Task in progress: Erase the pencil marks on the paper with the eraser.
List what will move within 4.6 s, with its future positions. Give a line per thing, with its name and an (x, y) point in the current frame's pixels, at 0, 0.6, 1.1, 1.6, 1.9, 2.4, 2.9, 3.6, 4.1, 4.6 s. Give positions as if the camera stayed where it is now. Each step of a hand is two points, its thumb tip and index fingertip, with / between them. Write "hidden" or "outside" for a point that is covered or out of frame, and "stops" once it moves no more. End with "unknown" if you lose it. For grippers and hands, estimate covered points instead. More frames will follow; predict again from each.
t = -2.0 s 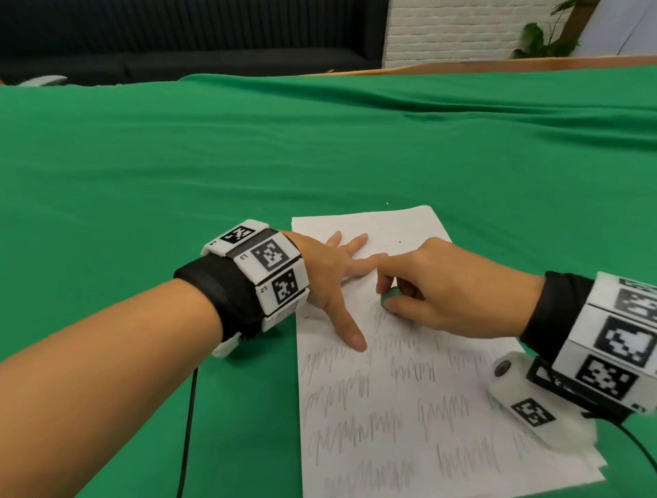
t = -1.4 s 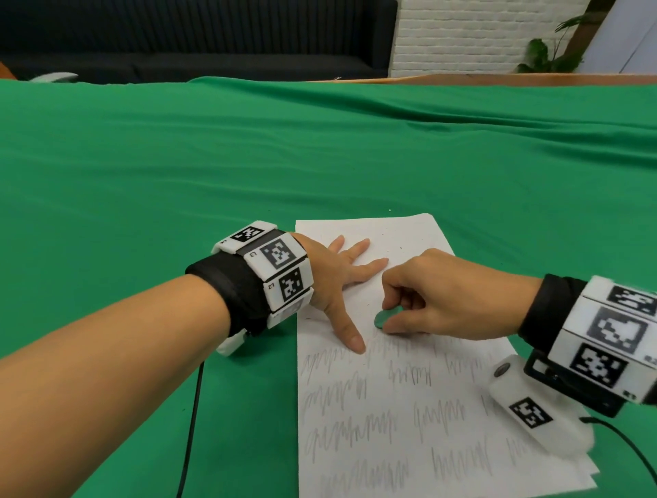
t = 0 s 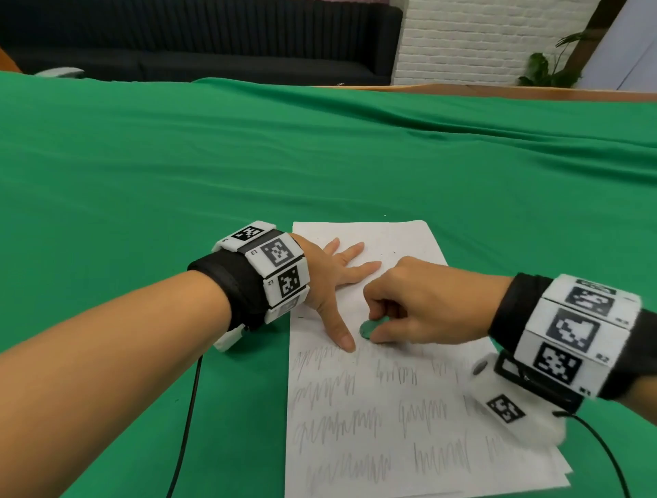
small teal eraser: (371, 329) (384, 317) (387, 323) (386, 322) (384, 327) (395, 321) (404, 315) (411, 319) (414, 326) (422, 317)
right hand: (363, 331)/(386, 322) (379, 312)/(408, 310) (380, 320)/(406, 317) (379, 318)/(408, 316) (378, 324)/(405, 320) (390, 320)/(415, 315) (398, 317)/(424, 312) (408, 321)/(425, 314) (412, 328)/(431, 319) (418, 316)/(440, 310)

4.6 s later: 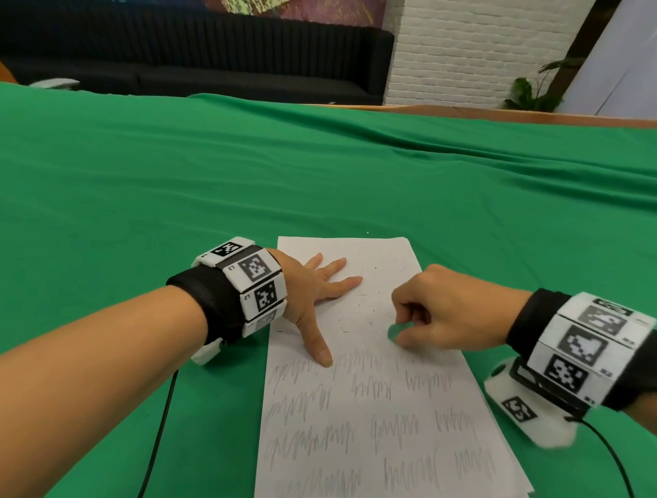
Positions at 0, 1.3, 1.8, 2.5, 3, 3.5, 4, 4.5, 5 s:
small teal eraser: (397, 332) (406, 335) (416, 320) (420, 328) (428, 333) (422, 314) (395, 329) (413, 315) (422, 275)
left hand: (321, 363)/(359, 277) (383, 367)/(409, 288) (383, 367)/(410, 287) (382, 369)/(408, 286) (384, 367)/(408, 283) (385, 364)/(408, 282) (385, 366)/(409, 294) (384, 365)/(408, 285) (423, 298)/(418, 274)
right hand: (393, 331)/(414, 325) (400, 332)/(403, 328) (412, 319)/(425, 318) (414, 328)/(430, 324) (423, 332)/(437, 328) (418, 314)/(434, 312) (391, 332)/(405, 323) (407, 318)/(427, 312) (416, 278)/(430, 272)

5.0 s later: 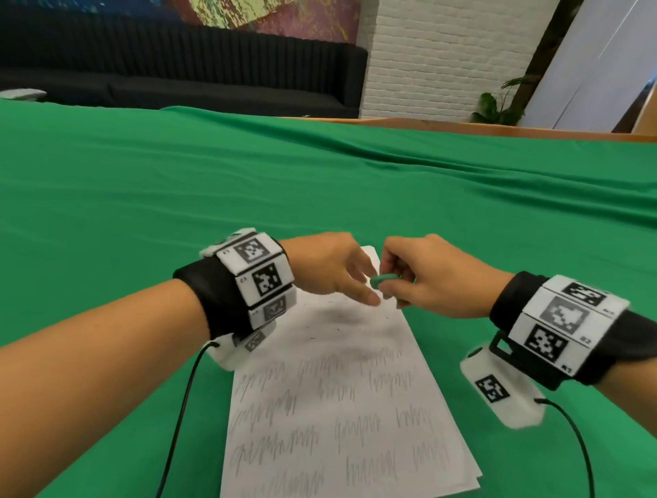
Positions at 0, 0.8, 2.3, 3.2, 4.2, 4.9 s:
small teal eraser: (382, 280) (230, 360) (247, 364) (254, 373) (244, 404) (261, 364)
left hand: (383, 302)/(381, 280) (239, 361)/(219, 358) (258, 359)/(240, 361) (259, 366)/(246, 367) (247, 398)/(237, 392) (261, 361)/(247, 363)
right hand: (377, 284)/(389, 278) (266, 428)/(258, 302) (281, 451)/(265, 313) stops

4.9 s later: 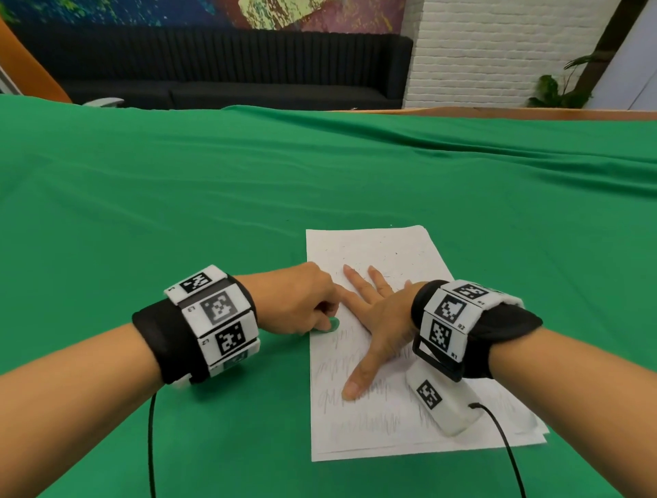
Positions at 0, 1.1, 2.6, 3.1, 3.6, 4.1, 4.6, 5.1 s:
small teal eraser: (332, 323) (339, 353) (348, 318) (346, 328) (348, 341) (356, 317) (353, 323) (343, 333)
left hand: (331, 321)/(320, 322) (341, 349)/(320, 347) (350, 316)/(341, 314) (346, 326)/(333, 323) (353, 338)/(342, 334) (361, 319)/(350, 316) (356, 322)/(352, 320) (344, 333)/(333, 334)
right hand: (354, 397)/(330, 284) (360, 382)/(340, 280) stops

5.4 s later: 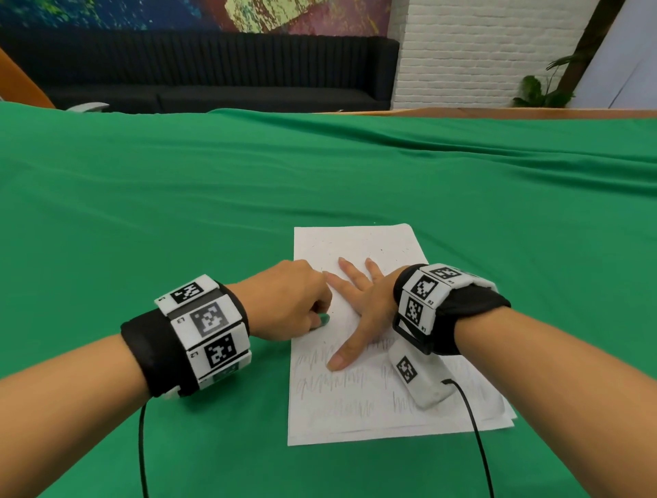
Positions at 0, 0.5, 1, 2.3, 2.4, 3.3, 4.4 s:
small teal eraser: (322, 319) (328, 264) (369, 292) (350, 316) (350, 314) (354, 325) (369, 307)
left hand: (324, 319)/(316, 320) (334, 266)/(318, 267) (359, 285)/(336, 284) (329, 354)/(355, 285) stops
right hand: (337, 369)/(326, 273) (336, 283)/(335, 246) (357, 285)/(359, 289) (344, 317)/(347, 315) (344, 313)/(340, 309) (349, 321)/(370, 324) (364, 304)/(386, 310)

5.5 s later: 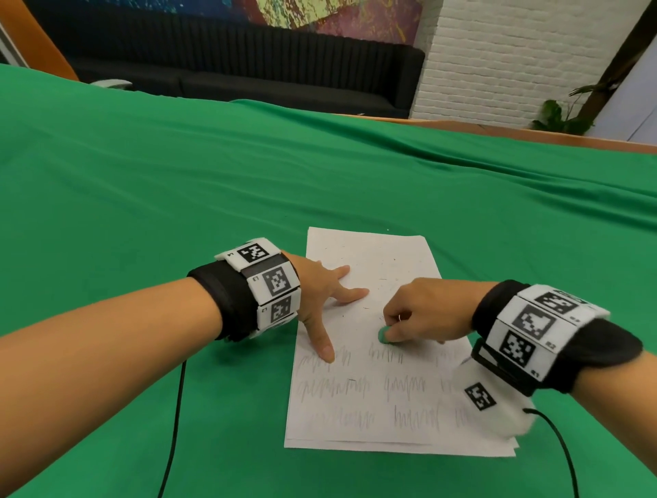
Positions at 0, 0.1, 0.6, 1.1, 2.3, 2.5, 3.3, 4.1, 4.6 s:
small teal eraser: (385, 335) (392, 313) (388, 337) (398, 320) (421, 288) (420, 292) (406, 312) (412, 320) (412, 337)
left hand: (331, 360)/(367, 289) (331, 360)/(367, 289) (329, 359)/(367, 289) (331, 359)/(367, 287) (352, 343)/(369, 282) (388, 324)/(389, 270) (386, 345)/(419, 291) stops
right hand: (380, 332)/(411, 335) (386, 312)/(414, 317) (385, 334)/(417, 339) (392, 318)/(426, 324) (416, 290)/(446, 296) (417, 286)/(411, 279) (403, 307)/(405, 307) (407, 318)/(424, 318) (407, 335)/(429, 331)

